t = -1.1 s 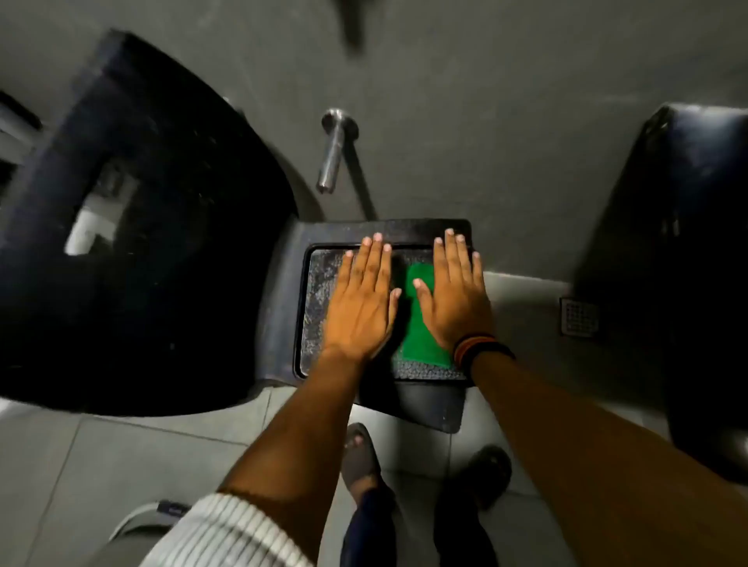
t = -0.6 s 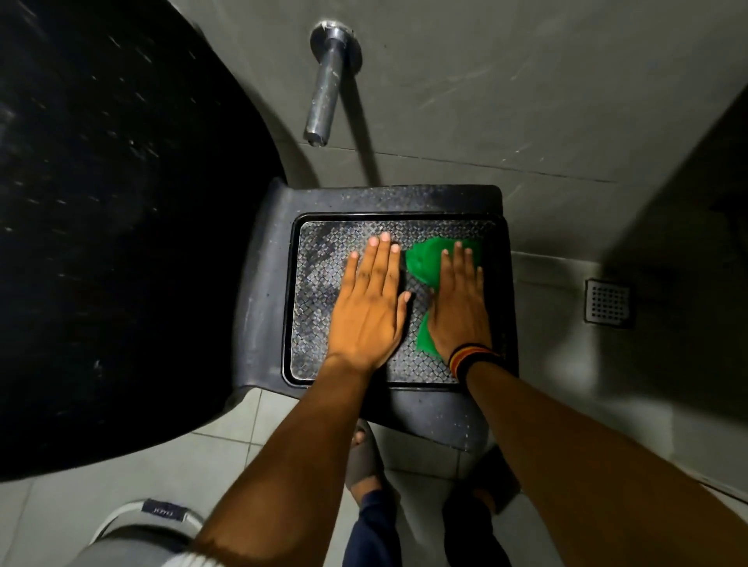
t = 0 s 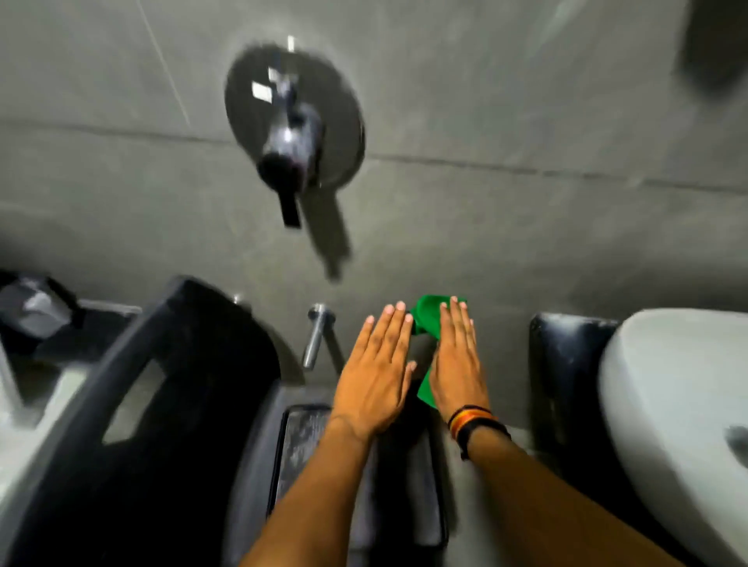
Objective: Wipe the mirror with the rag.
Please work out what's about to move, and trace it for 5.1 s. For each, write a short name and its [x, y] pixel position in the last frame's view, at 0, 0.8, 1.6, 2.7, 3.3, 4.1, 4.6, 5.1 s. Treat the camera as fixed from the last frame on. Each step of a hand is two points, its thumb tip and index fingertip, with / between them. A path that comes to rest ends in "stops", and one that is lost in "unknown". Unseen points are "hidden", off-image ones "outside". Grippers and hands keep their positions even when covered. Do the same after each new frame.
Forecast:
green rag: [437, 341] hidden hidden hidden hidden outside outside hidden

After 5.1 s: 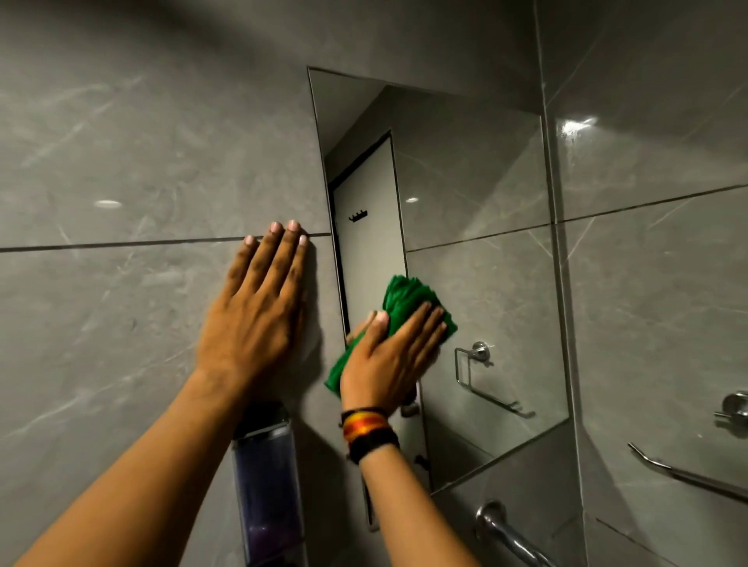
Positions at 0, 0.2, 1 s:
green rag: [392, 327] [379, 242] [171, 262]
left hand: [301, 293]/[297, 234] [302, 294]/[297, 234] [90, 353]/[71, 271]
right hand: [386, 316]/[429, 305] [375, 236]/[410, 219] [179, 277]/[188, 209]

